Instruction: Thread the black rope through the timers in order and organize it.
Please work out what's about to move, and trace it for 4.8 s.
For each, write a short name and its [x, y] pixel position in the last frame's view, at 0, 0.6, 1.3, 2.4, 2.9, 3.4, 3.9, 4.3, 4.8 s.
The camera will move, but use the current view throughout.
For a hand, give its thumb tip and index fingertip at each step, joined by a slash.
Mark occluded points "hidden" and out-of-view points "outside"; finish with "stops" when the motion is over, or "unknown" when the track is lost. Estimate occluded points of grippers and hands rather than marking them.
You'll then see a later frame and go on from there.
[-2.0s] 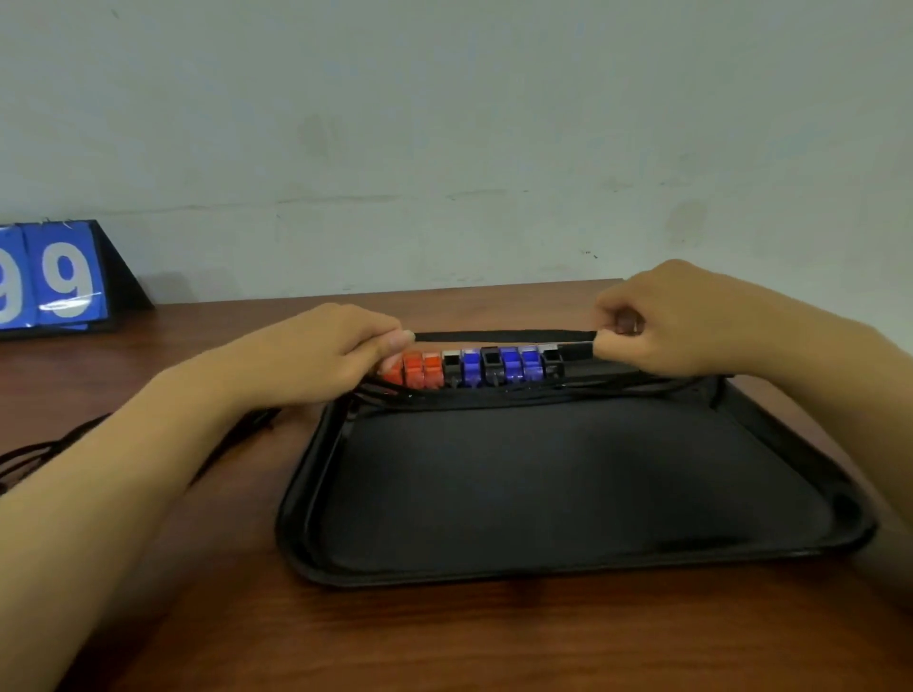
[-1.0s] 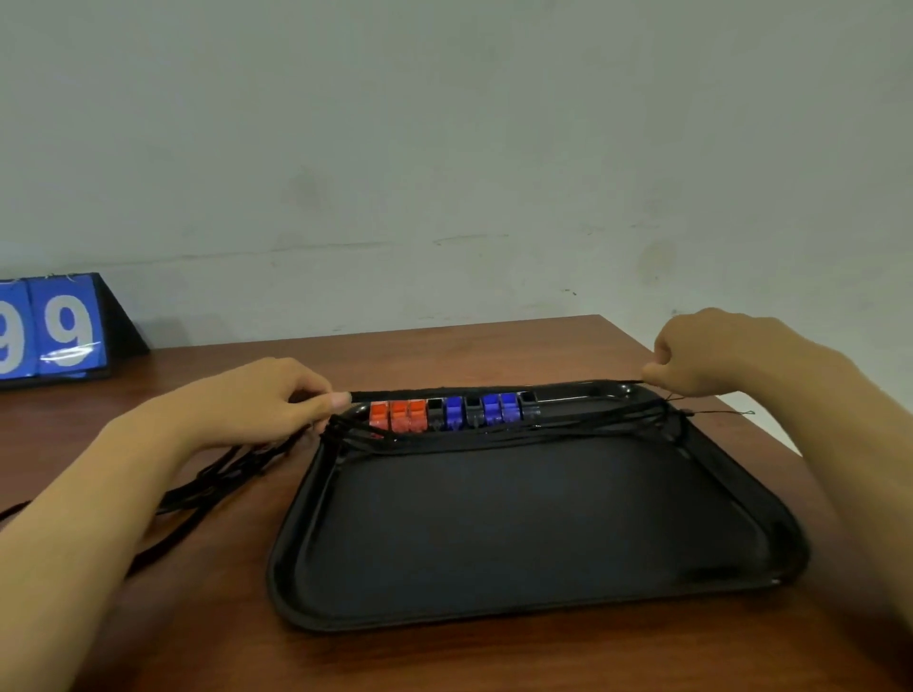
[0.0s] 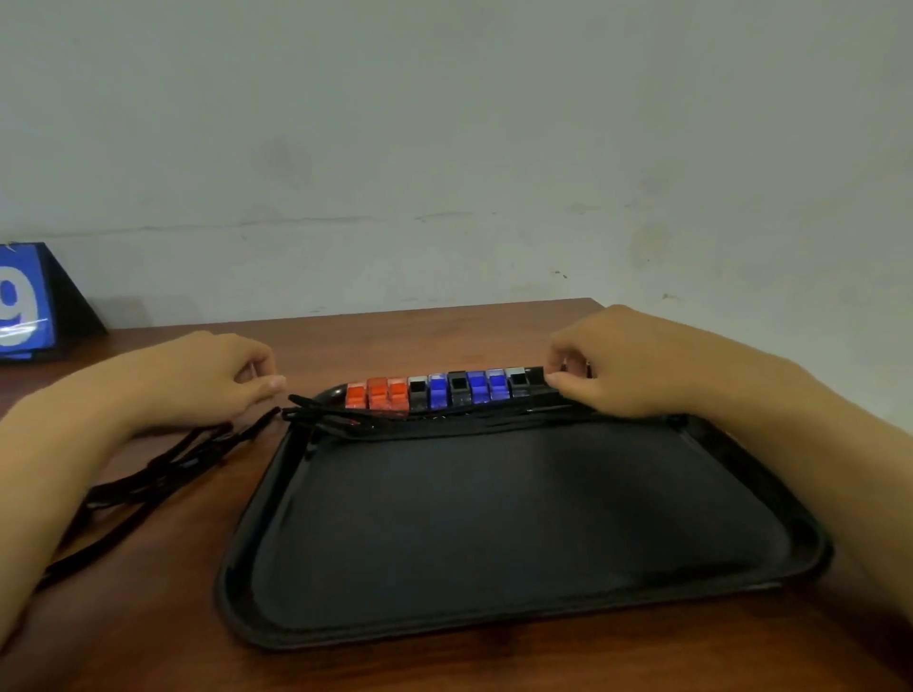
black lanyard cord: [214, 448] [186, 429] [342, 446] [437, 368] [447, 353] [460, 352] [466, 345] [464, 356] [464, 369]
left hand: [293, 378]/[270, 392] [289, 330]/[275, 345] [393, 354]/[404, 345] [337, 324]/[353, 346] [312, 328]/[328, 344] [303, 331]/[315, 335] [293, 340]/[309, 349] [300, 363]/[302, 376] [293, 374]/[297, 385]
right hand: [549, 371]/[553, 379] [535, 372]/[536, 385] [479, 422]/[461, 430] [504, 349]/[472, 357] [560, 287]/[544, 338] [577, 286]/[556, 341] [600, 270]/[577, 333] [635, 313]/[636, 341] [625, 326]/[615, 345]

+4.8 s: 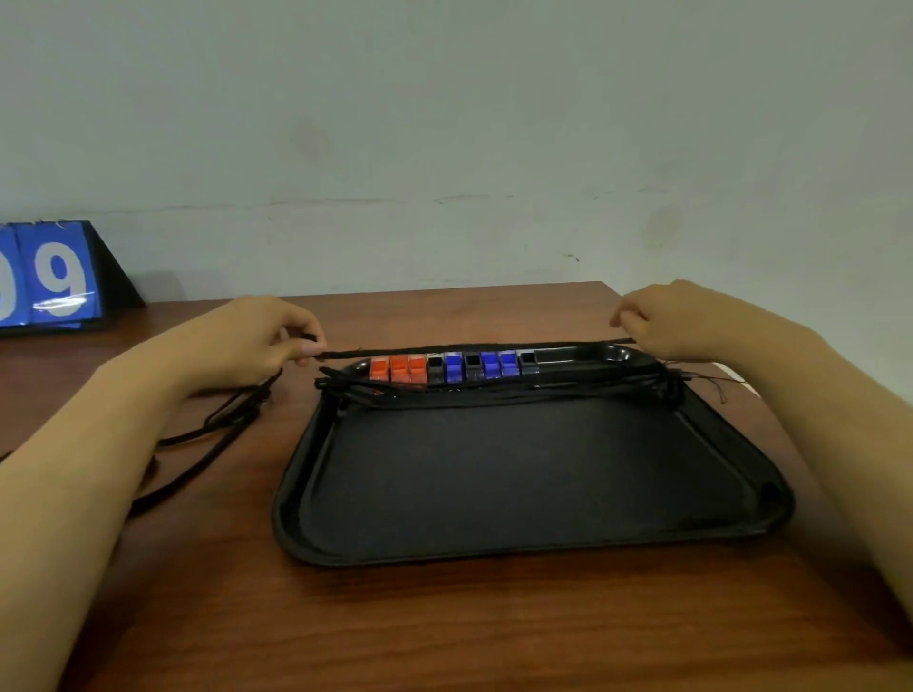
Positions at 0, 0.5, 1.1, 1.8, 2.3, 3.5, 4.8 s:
black lanyard cord: [478, 347] [475, 369] [482, 380] [481, 385] [481, 385] hidden hidden
black lanyard cord: hidden hidden hidden [197, 468] [197, 468] [257, 426] [319, 428]
left hand: [323, 347]/[327, 357] [328, 365]/[298, 389] [329, 374]/[290, 405] [284, 398]/[246, 380] [277, 392]/[278, 352] [339, 319]/[343, 315] [450, 373]/[454, 370]
right hand: [629, 310]/[619, 327] [616, 338]/[613, 340] [629, 346]/[629, 330] [569, 344]/[564, 334] [558, 338]/[547, 335] [537, 326]/[525, 329] [507, 365]/[507, 367]

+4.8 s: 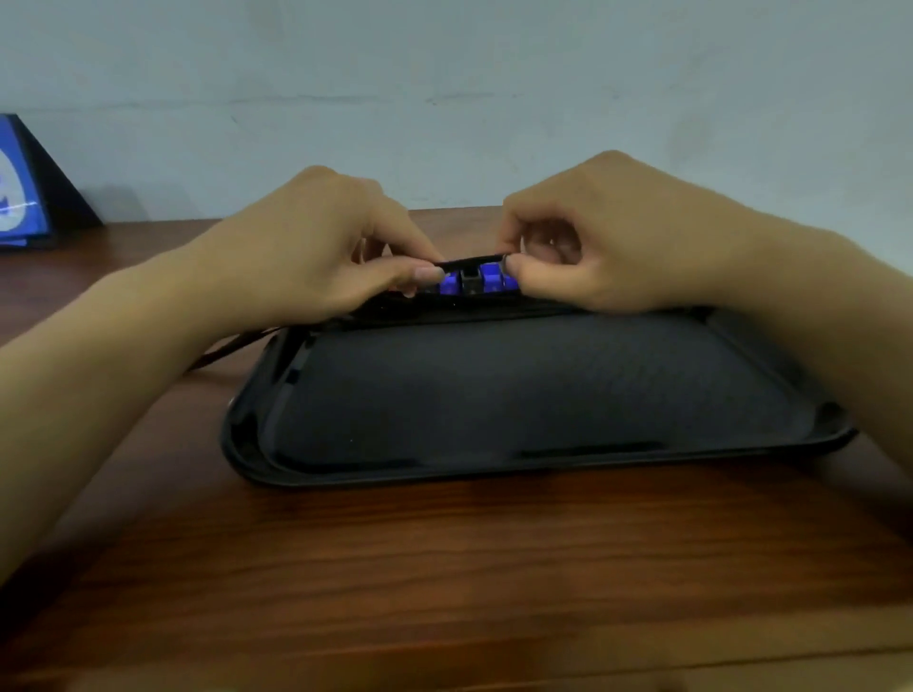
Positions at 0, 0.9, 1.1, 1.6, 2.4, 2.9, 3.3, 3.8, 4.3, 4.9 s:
black lanyard cord: [278, 328] [479, 234] [482, 228] [494, 229] [494, 296] [489, 298] [489, 298] hidden hidden hidden
black lanyard cord: hidden [205, 324] [205, 324] [205, 324] [205, 324] [205, 324] [193, 334] [246, 283] [437, 291] [454, 280]
left hand: [442, 269]/[447, 269] [344, 238]/[330, 265] [313, 197]/[313, 251] [291, 203]/[277, 258] [314, 254]/[276, 298] [268, 264]/[258, 273] [255, 325]/[243, 324] [353, 224]/[351, 230] [423, 266]/[424, 271] [432, 258]/[395, 303]
right hand: [513, 260]/[513, 264] [632, 228]/[676, 238] [654, 224]/[695, 237] [686, 225]/[758, 233] [710, 243]/[699, 256] [612, 233]/[586, 251] [585, 247]/[557, 265] [553, 229]/[539, 233] [477, 269]/[462, 269] [490, 276]/[494, 287]

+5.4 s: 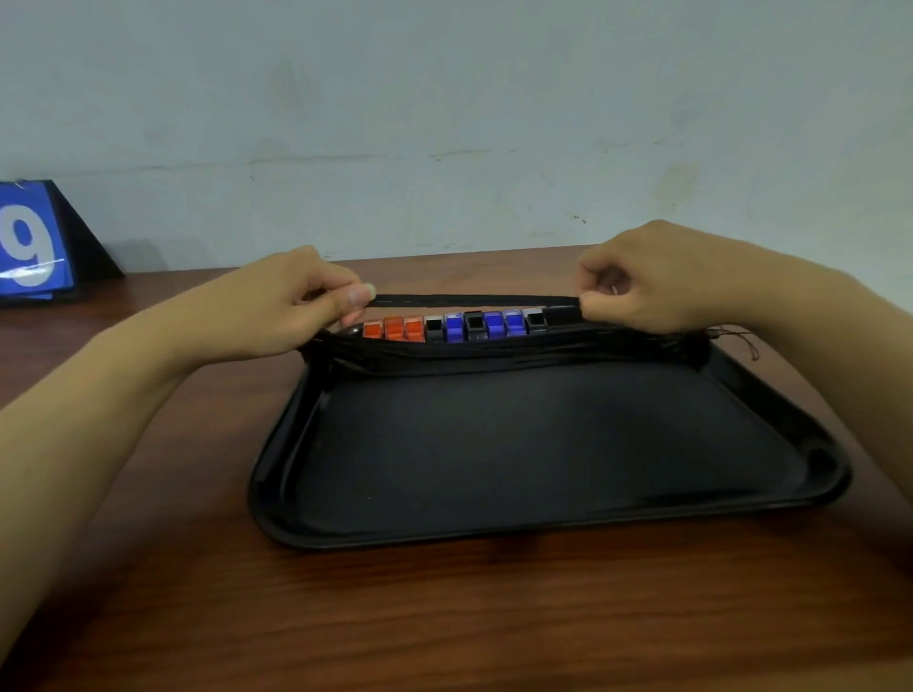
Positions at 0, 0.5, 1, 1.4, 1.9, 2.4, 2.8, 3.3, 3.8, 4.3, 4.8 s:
black lanyard cord: [478, 301] [496, 298] [502, 318] [485, 355] [485, 355] hidden hidden hidden hidden hidden hidden
black lanyard cord: hidden hidden hidden hidden [13, 487] [13, 487] [20, 477] [221, 355] [365, 326] [514, 265] [528, 187]
black lanyard cord: hidden hidden hidden hidden hidden outside outside [94, 470] [281, 395] stops
left hand: [374, 278]/[340, 321] [350, 273]/[323, 315] [347, 308]/[314, 349] [331, 275]/[279, 317] [286, 283]/[270, 314] [70, 447]/[81, 394] outside [196, 303]/[209, 313] [373, 245]/[380, 275] [463, 228]/[464, 263] [400, 199]/[394, 259]
right hand: [581, 302]/[594, 310] [646, 287]/[693, 302] [665, 288]/[714, 305] [604, 268]/[626, 276] [458, 390]/[450, 392] [425, 460]/[371, 417] [433, 447]/[389, 412] [464, 386]/[434, 368] [492, 323]/[470, 315] [495, 266]/[488, 306] [553, 193]/[526, 260]

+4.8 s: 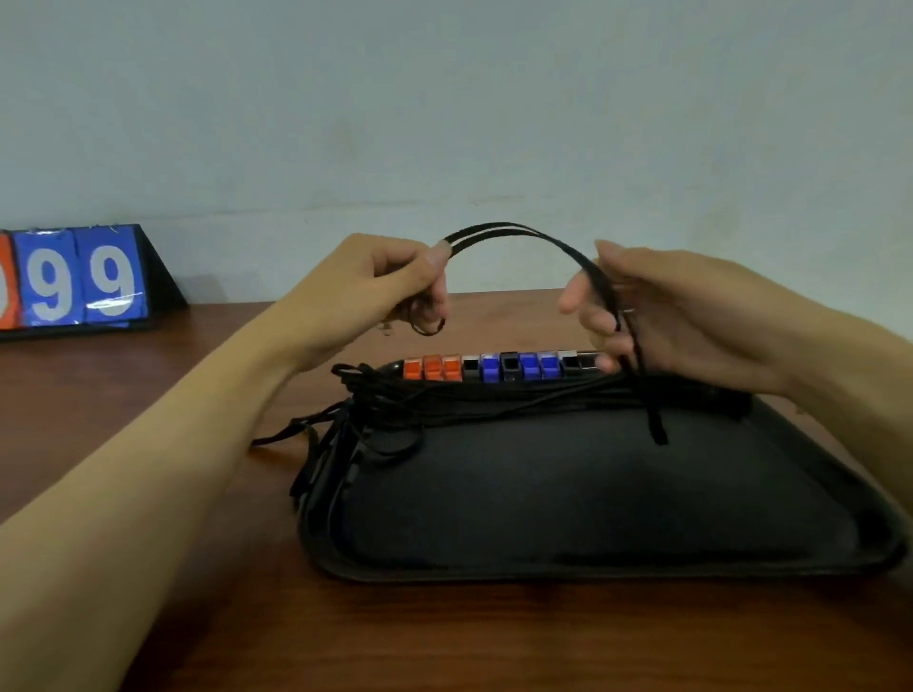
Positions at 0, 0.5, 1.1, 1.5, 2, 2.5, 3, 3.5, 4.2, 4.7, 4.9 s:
black lanyard cord: [571, 254] [522, 405] [533, 417] [533, 425] [496, 500] [501, 470] [465, 491] [404, 411] [530, 327] [525, 354] [524, 382]
left hand: [448, 254]/[440, 307] [500, 284]/[521, 335] [503, 280]/[483, 332] [469, 369]/[498, 355] [538, 352]/[538, 395] [507, 346]/[494, 383] [531, 343]/[526, 405] [471, 303]/[430, 337] [412, 323]/[351, 336] [360, 353]/[325, 371] [357, 362]/[328, 384]
right hand: [592, 251]/[565, 312] [555, 316]/[535, 284] [548, 312]/[547, 329] [572, 297]/[560, 322] [545, 340]/[526, 306] [552, 325]/[531, 309] [540, 335]/[537, 337] [582, 298]/[585, 307] [708, 306]/[726, 282] [705, 333]/[715, 342] [706, 333]/[724, 340]

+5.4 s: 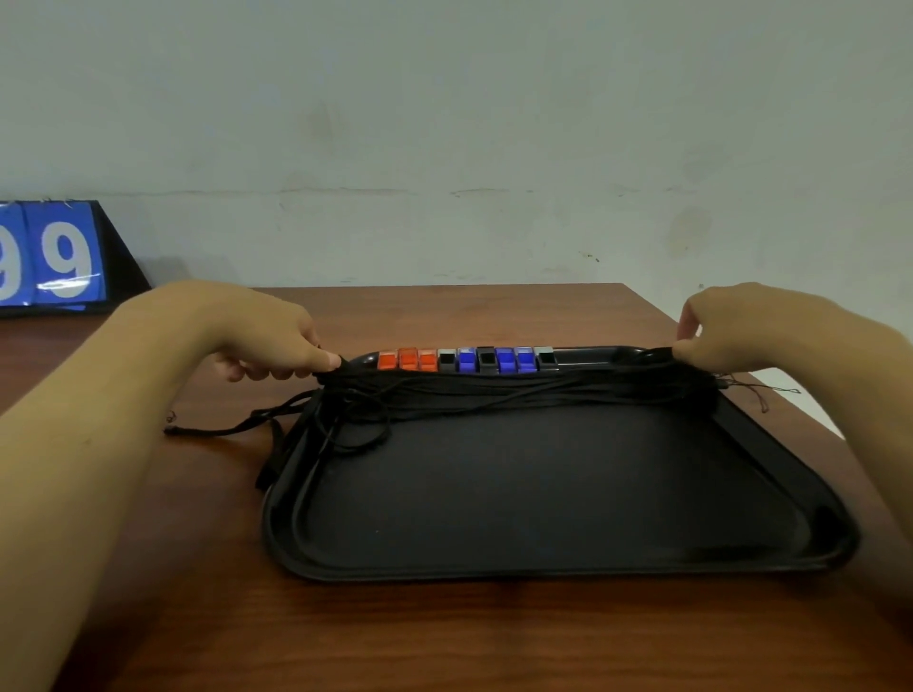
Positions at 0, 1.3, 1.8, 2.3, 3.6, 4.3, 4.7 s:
black lanyard cord: [291, 411] [291, 411] [300, 401] [337, 416] [345, 424] [360, 420] [362, 431]
left hand: [333, 360]/[291, 386] [220, 432]/[268, 397] [279, 407]/[288, 400] [349, 374]/[365, 367] [439, 364]/[464, 355] [461, 365]/[474, 379] [475, 390]/[437, 410]
right hand: [679, 352]/[692, 359] [553, 358]/[539, 364] [555, 349]/[540, 358] [550, 347]/[533, 363] [507, 413]/[471, 422] [510, 372]/[492, 375] [503, 370]/[505, 371]

